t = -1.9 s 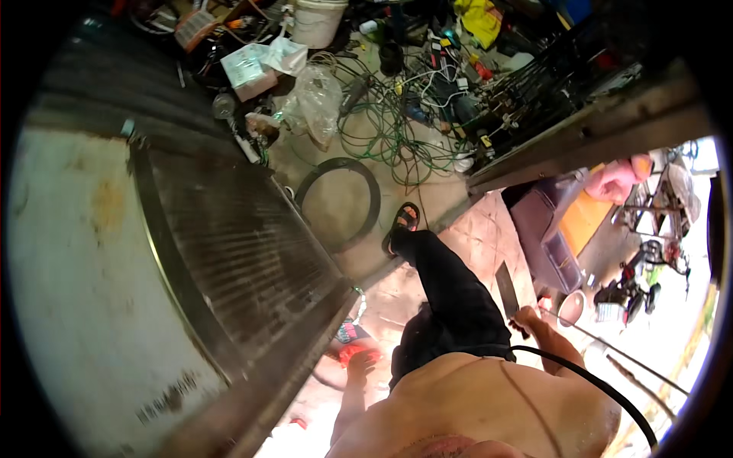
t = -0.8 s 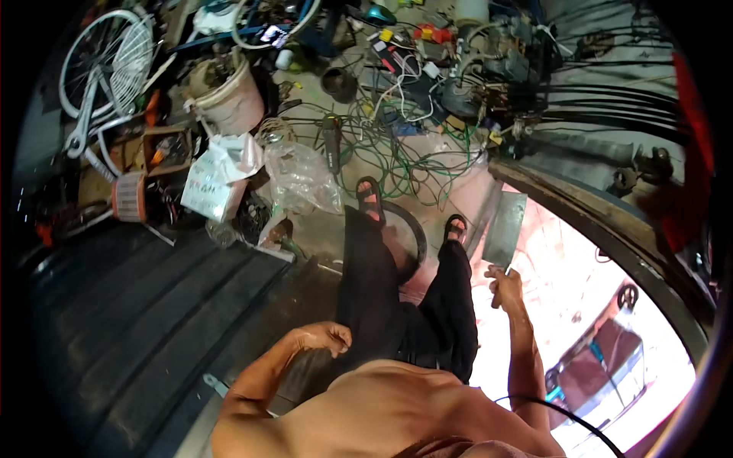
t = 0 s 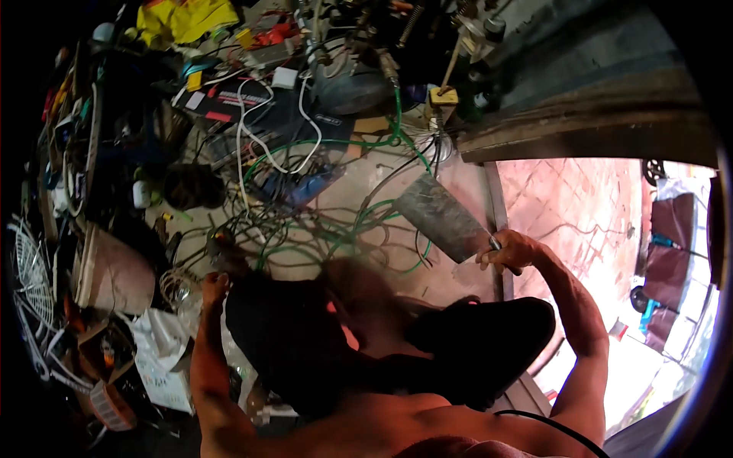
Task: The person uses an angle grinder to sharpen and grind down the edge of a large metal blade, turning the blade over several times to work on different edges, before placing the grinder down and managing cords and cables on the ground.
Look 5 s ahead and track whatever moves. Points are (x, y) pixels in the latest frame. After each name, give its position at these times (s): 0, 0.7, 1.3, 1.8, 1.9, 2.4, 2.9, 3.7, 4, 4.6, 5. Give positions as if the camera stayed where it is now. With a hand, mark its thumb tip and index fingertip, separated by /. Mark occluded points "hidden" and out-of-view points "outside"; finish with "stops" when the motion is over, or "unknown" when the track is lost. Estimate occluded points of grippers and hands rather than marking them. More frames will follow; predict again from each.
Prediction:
large steel cleaver: (443, 219) (462, 220) (477, 221) (472, 217) (474, 217) (499, 234) (499, 234) (499, 234) (499, 234) (499, 234) (488, 229)
angle grinder with green disc: (230, 255) (226, 264) (212, 271) (224, 211) (212, 193) (455, 187) (428, 185) (389, 178) (386, 181) (394, 185) (441, 203)
left hand: (226, 273)/(223, 273) (224, 263)/(219, 260) (224, 276)/(216, 268) (245, 216)/(219, 203) (238, 193)/(218, 174) (464, 189)/(475, 153) (416, 174)/(446, 152) (369, 167)/(401, 152) (366, 170)/(398, 154) (381, 181)/(401, 164) (454, 234)/(446, 203)
right hand: (488, 261)/(483, 263) (479, 268)/(471, 268) (476, 256)/(471, 255) (474, 254)/(472, 254) (478, 256)/(477, 258) (472, 247)/(449, 222) (474, 252)/(456, 217) (436, 235)/(419, 222) (433, 238)/(419, 223) (469, 261)/(474, 251) (472, 262)/(479, 258)

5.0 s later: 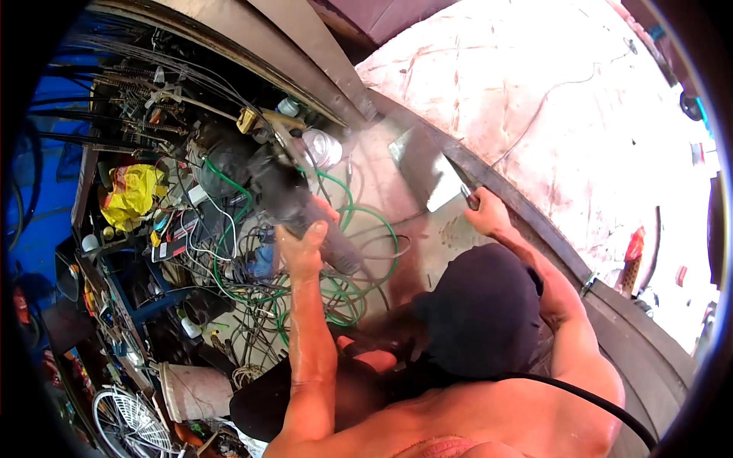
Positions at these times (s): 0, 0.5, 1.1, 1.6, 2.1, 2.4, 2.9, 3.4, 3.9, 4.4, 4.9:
large steel cleaver: (427, 169) (476, 146) (481, 135) (485, 159) (491, 141) (492, 144) (494, 154) (489, 151) (491, 164) (485, 167) (483, 151)
angle grinder with green disc: (295, 204) (399, 162) (439, 190) (402, 143) (443, 192) (444, 195) (394, 154) (447, 204) (426, 176) (387, 149) (452, 212)
left hand: (322, 224)/(313, 195) (406, 194)/(385, 162) (428, 219)/(415, 187) (407, 167)/(384, 143) (434, 221)/(419, 191) (434, 224)/(419, 196) (398, 176)/(379, 159) (433, 230)/(421, 202) (421, 200)/(404, 178) (398, 170)/(377, 155) (436, 239)/(425, 211)
right hand: (470, 210)/(477, 200) (504, 190)/(503, 187) (507, 185)/(510, 188) (517, 206)/(515, 204) (518, 195)/(517, 193) (519, 196)/(518, 193) (526, 210)/(524, 206) (519, 203)/(518, 197) (521, 212)/(516, 205) (522, 221)/(522, 216) (515, 206)/(514, 202)

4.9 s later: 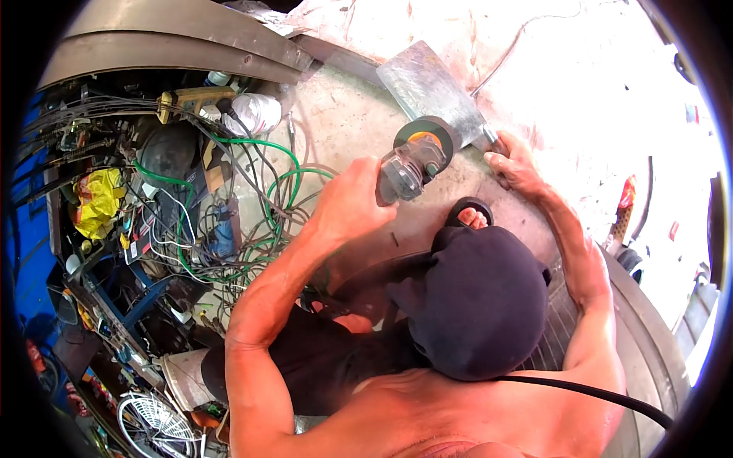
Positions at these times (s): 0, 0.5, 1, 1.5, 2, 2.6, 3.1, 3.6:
large steel cleaver: (433, 95) (438, 123) (444, 111) (436, 95) (439, 119) (441, 93) (396, 121) (387, 114)
angle grinder with green disc: (408, 167) (359, 115) (327, 110) (403, 161) (342, 104) (331, 115) (394, 135) (403, 139)
left hand: (391, 201)/(376, 169) (361, 147)/(337, 123) (342, 140)/(315, 120) (390, 192)/(375, 165) (349, 130)/(322, 113) (345, 148)/(319, 124) (389, 166)/(367, 136) (396, 171)/(376, 140)
right hand: (487, 155)/(487, 150) (493, 174)/(498, 171) (496, 167)/(491, 153) (487, 152)/(484, 143) (497, 174)/(497, 170) (472, 157)/(454, 171) (415, 200)/(415, 199) (410, 205)/(412, 203)

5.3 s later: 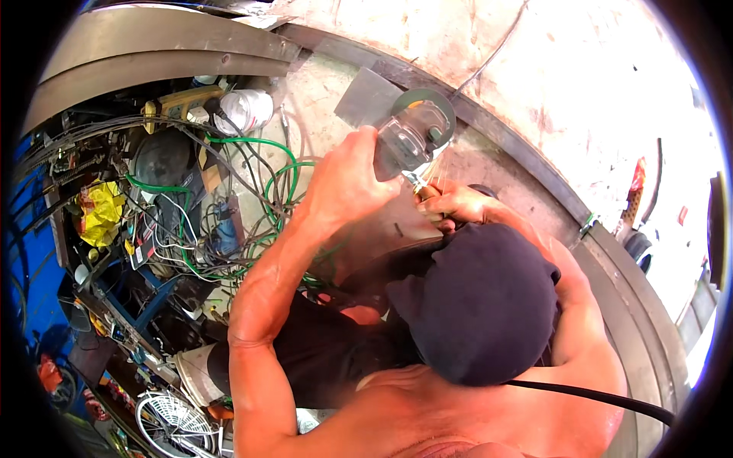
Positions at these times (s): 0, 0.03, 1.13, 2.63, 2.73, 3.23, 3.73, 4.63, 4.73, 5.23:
large steel cleaver: (386, 116) (387, 116) (387, 122) (388, 122) (399, 130) (404, 146) (393, 121) (418, 144) (419, 143) (399, 125)
angle grinder with green disc: (404, 141) (403, 140) (401, 145) (407, 149) (399, 139) (300, 99) (400, 149) (309, 97) (299, 97) (412, 149)
left hand: (394, 175)/(375, 139) (395, 175)/(376, 139) (396, 179)/(376, 150) (398, 185)/(377, 155) (395, 173)/(373, 145) (317, 122)/(291, 104) (391, 186)/(371, 150) (321, 123)/(299, 106) (314, 122)/(291, 106) (403, 188)/(385, 152)
right hand: (422, 211)/(420, 206) (423, 212)/(420, 207) (425, 214)/(419, 209) (427, 217)/(426, 214) (432, 219)/(428, 216) (444, 236)/(439, 228) (429, 213)/(424, 209) (451, 231)/(448, 227) (452, 231)/(450, 227) (438, 218)/(432, 213)

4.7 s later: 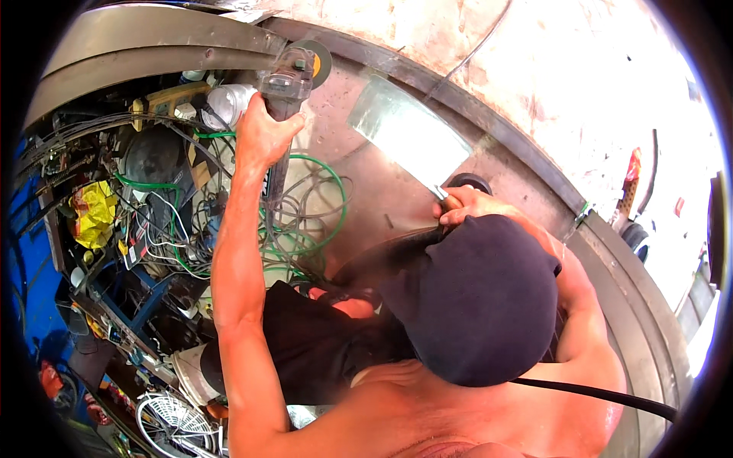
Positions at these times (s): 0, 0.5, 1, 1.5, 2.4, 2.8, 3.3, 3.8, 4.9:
large steel cleaver: (409, 133) (389, 114) (394, 126) (405, 149) (410, 130) (410, 128) (423, 108) (429, 69) (419, 73)
angle grinder with green disc: (286, 89) (400, 138) (385, 128) (288, 94) (285, 107) (287, 106) (284, 105) (338, 114) (357, 118)
left hand: (302, 113)/(278, 98) (392, 177)/(373, 141) (387, 164)/(362, 136) (305, 116)/(281, 101) (302, 128)/(278, 113) (305, 128)/(282, 112) (301, 128)/(277, 114) (342, 151)/(314, 124) (356, 156)/(332, 123)
right hand: (444, 221)/(442, 218) (430, 208)/(423, 204) (431, 215)/(427, 210) (446, 224)/(444, 229) (453, 219)/(450, 217) (453, 221)/(450, 215) (459, 187)/(461, 173) (480, 129)/(489, 108) (481, 127)/(484, 103)

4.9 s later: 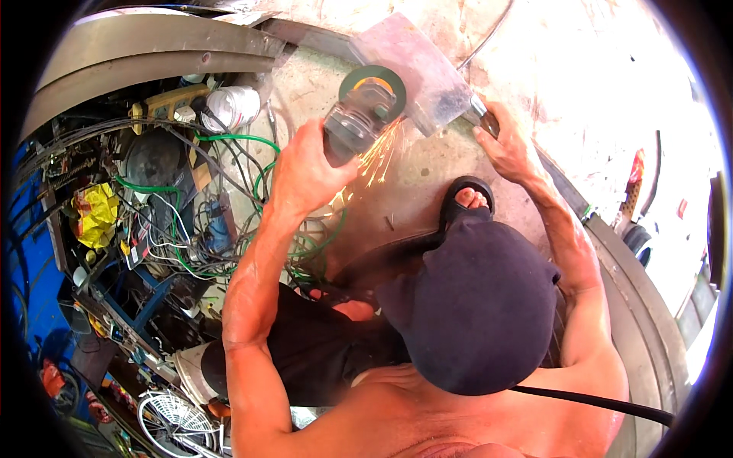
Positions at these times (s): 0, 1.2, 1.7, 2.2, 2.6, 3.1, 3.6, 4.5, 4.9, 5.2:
large steel cleaver: (417, 74) (410, 79) (411, 83) (418, 109) (424, 94) (414, 79) (412, 79) (437, 84) (420, 96) (423, 104)
angle grinder with green disc: (354, 121) (378, 144) (370, 136) (300, 98) (312, 111) (384, 149) (368, 136) (288, 109) (301, 104) (297, 106)
left hand: (353, 160)/(329, 127) (368, 181)/(350, 148) (365, 174)/(345, 139) (312, 125)/(287, 108) (322, 144)/(299, 121) (372, 188)/(355, 150) (362, 171)/(342, 136) (303, 131)/(283, 115) (317, 137)/(295, 110) (314, 139)/(291, 112)
right hand: (480, 129)/(483, 104) (479, 132)/(483, 112) (481, 132)/(484, 112) (488, 155)/(488, 135) (493, 142)/(495, 123) (484, 124)/(485, 102) (484, 124)/(486, 103) (483, 140)/(473, 122) (453, 165)/(433, 158) (473, 176)/(458, 164)

